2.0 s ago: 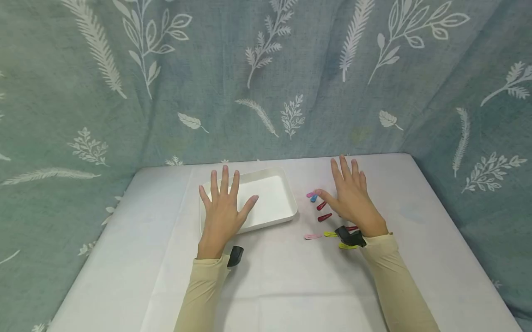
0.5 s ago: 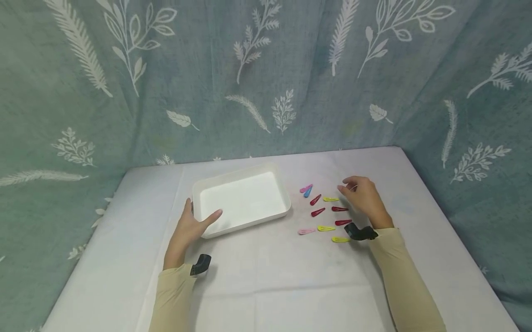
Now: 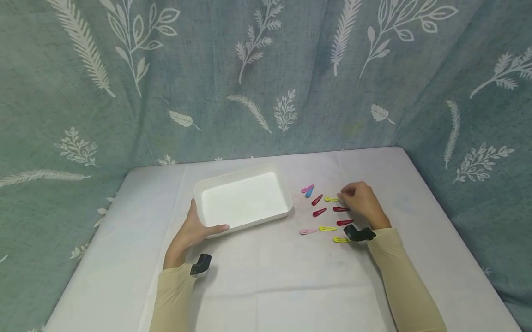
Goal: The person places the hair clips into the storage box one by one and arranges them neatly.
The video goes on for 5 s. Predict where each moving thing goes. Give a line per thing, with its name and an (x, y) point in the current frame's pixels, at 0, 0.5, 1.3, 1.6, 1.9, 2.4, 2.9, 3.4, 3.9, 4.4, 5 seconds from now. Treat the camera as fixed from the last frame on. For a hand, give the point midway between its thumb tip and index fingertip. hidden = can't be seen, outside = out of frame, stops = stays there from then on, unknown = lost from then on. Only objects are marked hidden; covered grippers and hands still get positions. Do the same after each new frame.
yellow hair clip: (331, 199) (330, 199) (330, 199) (330, 198) (332, 198) (334, 196) (332, 195) (329, 194) (321, 193) (308, 186) (291, 180)
right hand: (330, 194) (328, 200) (329, 201) (329, 200) (330, 197) (331, 195) (329, 195) (326, 194) (317, 193) (305, 186) (288, 179)

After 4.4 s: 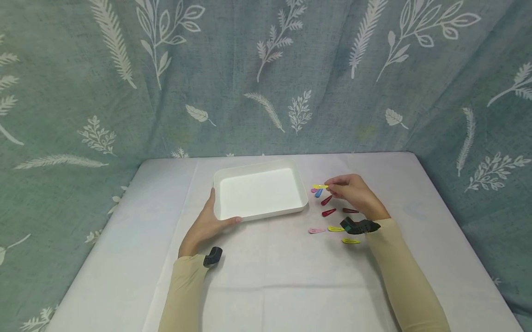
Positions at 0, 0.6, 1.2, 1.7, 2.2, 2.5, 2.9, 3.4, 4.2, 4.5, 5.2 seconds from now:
yellow hair clip: (320, 186) (304, 179) (282, 172) (267, 172) (258, 171) (254, 174) (251, 178) (250, 182) (250, 187) stops
right hand: (317, 186) (300, 178) (280, 171) (264, 170) (255, 171) (250, 173) (249, 177) (247, 181) (246, 185) stops

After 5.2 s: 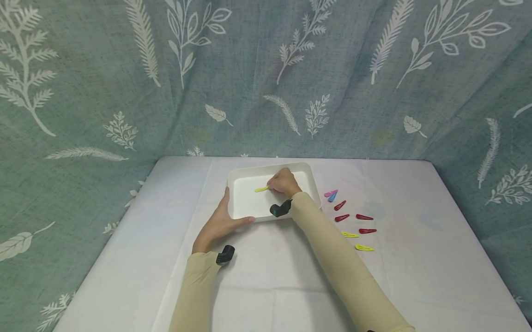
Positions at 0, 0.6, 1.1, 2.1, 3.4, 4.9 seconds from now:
right hand: (259, 187) (260, 187) (263, 178) (305, 166) (338, 180) (338, 195)

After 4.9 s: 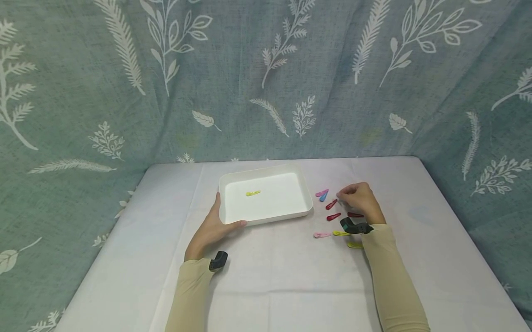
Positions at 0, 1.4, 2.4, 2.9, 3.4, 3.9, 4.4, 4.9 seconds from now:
red hair clip: (331, 205) (330, 205) (331, 203) (327, 198) (323, 193) (313, 188) (297, 184) (284, 183)
right hand: (328, 195) (325, 202) (326, 198) (323, 194) (319, 190) (310, 185) (295, 182) (282, 182)

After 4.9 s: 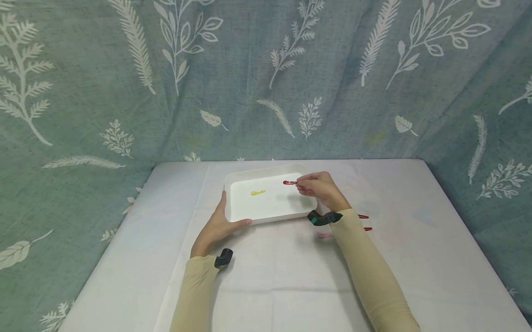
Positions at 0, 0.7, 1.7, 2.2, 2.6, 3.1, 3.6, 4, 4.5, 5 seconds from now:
red hair clip: (290, 183) (278, 184) (266, 190) (262, 193) (260, 194) stops
right hand: (288, 182) (275, 183) (263, 188) (259, 190) (256, 192) stops

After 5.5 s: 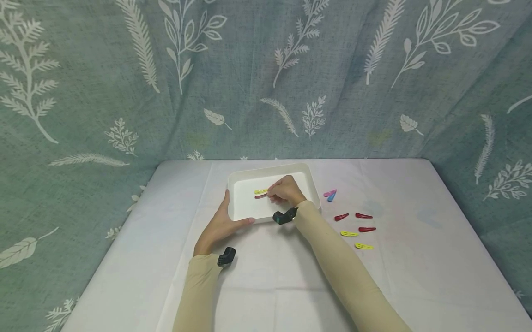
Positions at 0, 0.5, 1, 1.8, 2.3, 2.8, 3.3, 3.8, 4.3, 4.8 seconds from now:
right hand: (258, 193) (259, 193) (259, 193) (260, 193) (265, 186) (277, 175) (299, 170) (319, 172) (329, 174) (332, 178)

